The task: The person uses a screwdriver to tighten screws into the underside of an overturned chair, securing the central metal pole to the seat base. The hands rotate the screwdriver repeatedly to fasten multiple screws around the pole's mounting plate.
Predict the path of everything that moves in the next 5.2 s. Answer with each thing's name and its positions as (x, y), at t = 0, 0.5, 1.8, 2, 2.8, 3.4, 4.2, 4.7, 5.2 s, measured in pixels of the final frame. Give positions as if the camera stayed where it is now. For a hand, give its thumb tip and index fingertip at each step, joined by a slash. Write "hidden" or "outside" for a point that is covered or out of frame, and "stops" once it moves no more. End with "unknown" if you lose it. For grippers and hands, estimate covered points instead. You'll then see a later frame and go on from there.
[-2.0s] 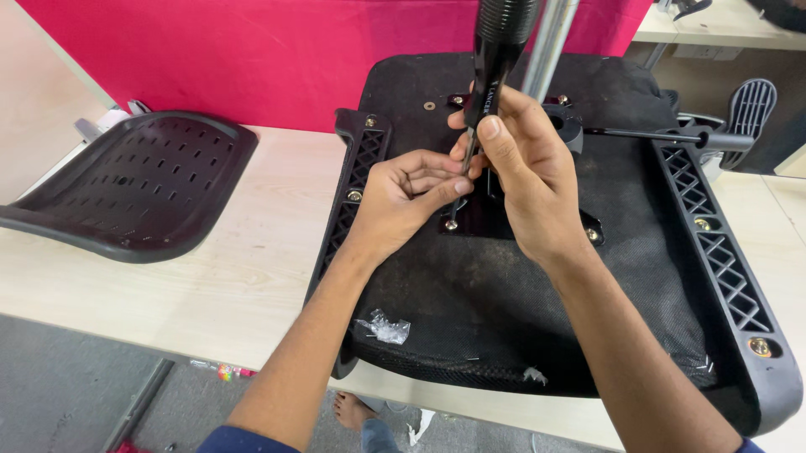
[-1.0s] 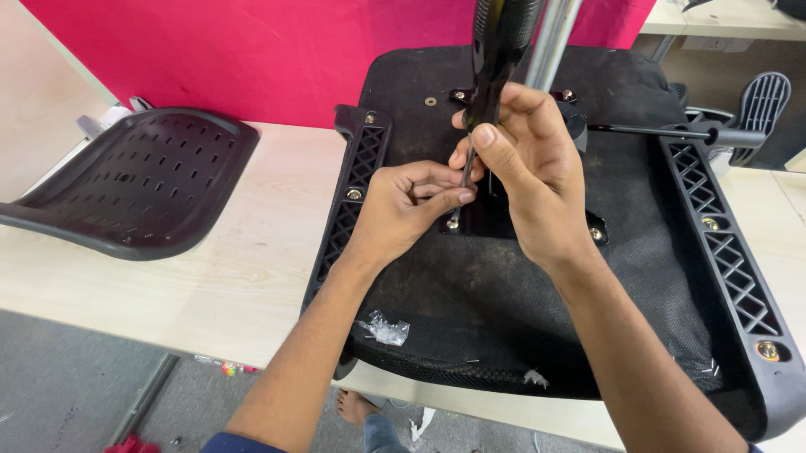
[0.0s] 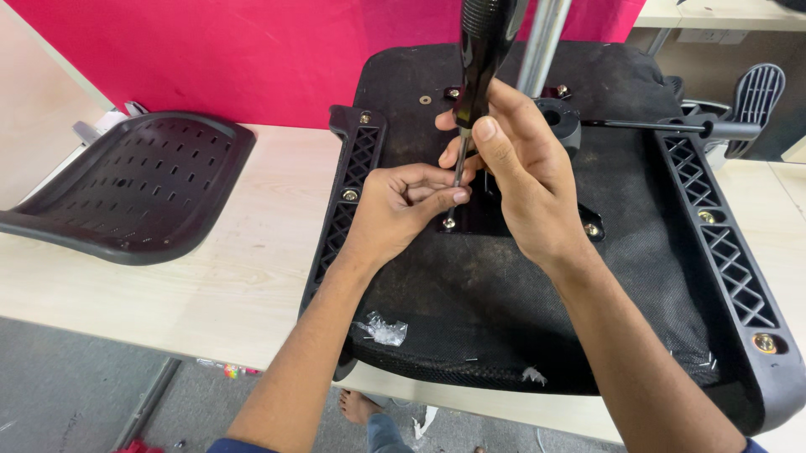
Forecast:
black-handled screwdriver: (474, 96) (472, 96) (480, 88) (513, 100) (687, 73) (678, 75) (691, 80) (687, 79) (685, 84)
left hand: (459, 194)/(464, 179) (457, 195)/(464, 181) (456, 195)/(466, 180) (466, 201)/(474, 191) (613, 206)/(617, 195) (610, 205)/(608, 202) stops
right hand: (486, 127)/(466, 84) (486, 120)/(462, 73) (473, 109)/(465, 81) (509, 130)/(497, 87) (745, 66)/(692, 28) (732, 71)/(669, 40) (702, 94)/(686, 75) (711, 92)/(677, 67) (710, 88)/(683, 74)

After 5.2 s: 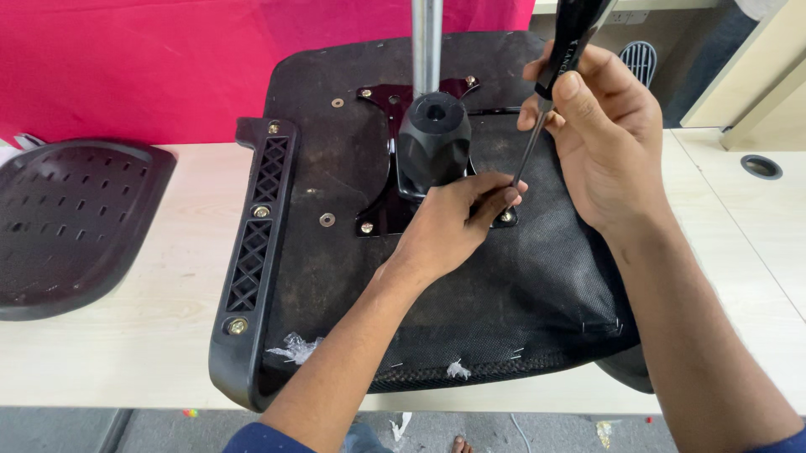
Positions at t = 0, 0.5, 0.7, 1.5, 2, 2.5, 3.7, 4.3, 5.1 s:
black-handled screwdriver: (555, 73) (551, 83) (557, 86) (554, 86) (554, 91) (547, 90) (548, 101) (553, 93) (552, 85)
right hand: (569, 78)/(548, 65) (577, 88)/(547, 75) (586, 94)/(548, 58) (571, 97)/(557, 84) (575, 88)/(555, 81) (572, 95)/(553, 87) (566, 117)/(554, 89) (571, 101)/(556, 84) (564, 99)/(550, 75)

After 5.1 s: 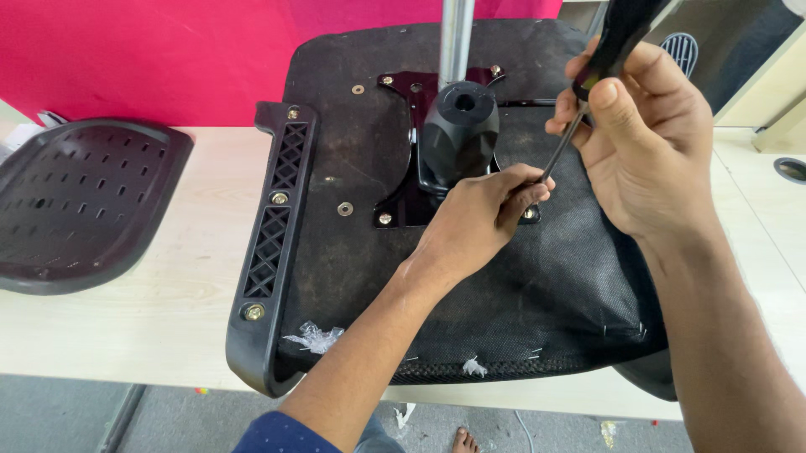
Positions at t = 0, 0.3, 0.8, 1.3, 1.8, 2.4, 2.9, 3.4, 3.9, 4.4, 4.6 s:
black-handled screwdriver: (593, 73) (591, 78) (599, 61) (578, 86) (448, 78) (274, 34) outside outside outside outside outside
left hand: (544, 190)/(547, 181) (544, 192)/(543, 185) (541, 189)/(546, 187) (546, 187)/(543, 187) (461, 202)/(462, 192) (342, 131)/(348, 136) (365, 57)/(371, 59) (369, 44)/(369, 41) (369, 38)/(373, 37) (377, 35)/(378, 36) (375, 35)/(378, 40)
right hand: (608, 88)/(594, 62) (611, 89)/(592, 61) (595, 80)/(598, 49) (576, 107)/(572, 73) (450, 98)/(431, 60) outside outside outside outside outside outside

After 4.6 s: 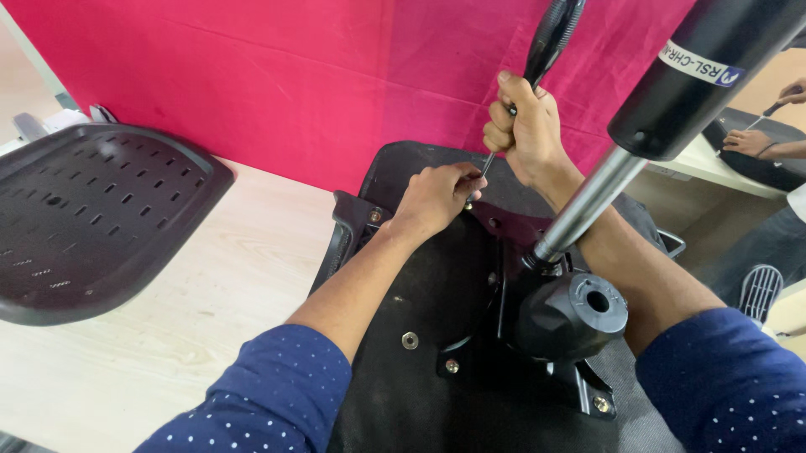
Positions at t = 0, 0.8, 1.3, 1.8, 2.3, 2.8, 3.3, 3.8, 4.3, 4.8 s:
right hand: (504, 78)/(519, 107) (525, 48)/(517, 83) (517, 52)/(543, 94) (538, 44)/(522, 62) (526, 44)/(530, 82) (524, 51)/(524, 82) (526, 49)/(535, 96) (530, 61)/(522, 73) (516, 65)/(515, 76) (528, 77)/(517, 74)

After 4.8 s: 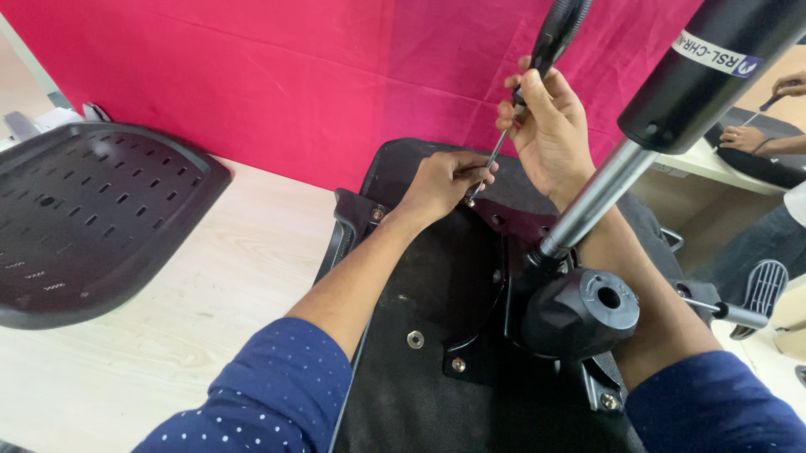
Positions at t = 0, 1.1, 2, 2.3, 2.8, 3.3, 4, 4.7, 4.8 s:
black-handled screwdriver: (525, 91) (524, 92) (519, 88) (518, 89) (518, 91) (507, 95) (515, 103) stops
right hand: (534, 73)/(523, 71) (521, 86)/(512, 82) (517, 91)/(520, 93) (523, 85)/(518, 87) (513, 90)/(514, 89) (524, 93)/(497, 80) (513, 100)/(520, 93) (513, 103)/(516, 88) (517, 99)/(515, 87)

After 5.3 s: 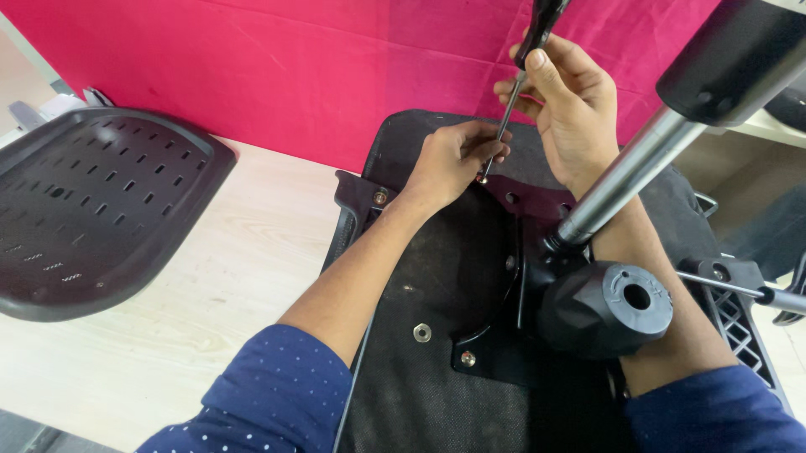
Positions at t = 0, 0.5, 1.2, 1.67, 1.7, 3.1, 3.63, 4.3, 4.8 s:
left hand: (499, 142)/(506, 136) (502, 143)/(506, 135) (500, 138)/(510, 119) (502, 139)/(507, 133) (503, 139)/(507, 133) (504, 130)/(512, 126) (501, 129)/(511, 127) (501, 128)/(512, 124) (503, 126)/(509, 111)
right hand: (536, 58)/(525, 45) (531, 62)/(535, 47) (538, 58)/(524, 39) (531, 60)/(532, 50) (533, 60)/(531, 49) (548, 52)/(527, 43) (527, 67)/(536, 30) (536, 57)/(526, 33) (535, 60)/(536, 44)

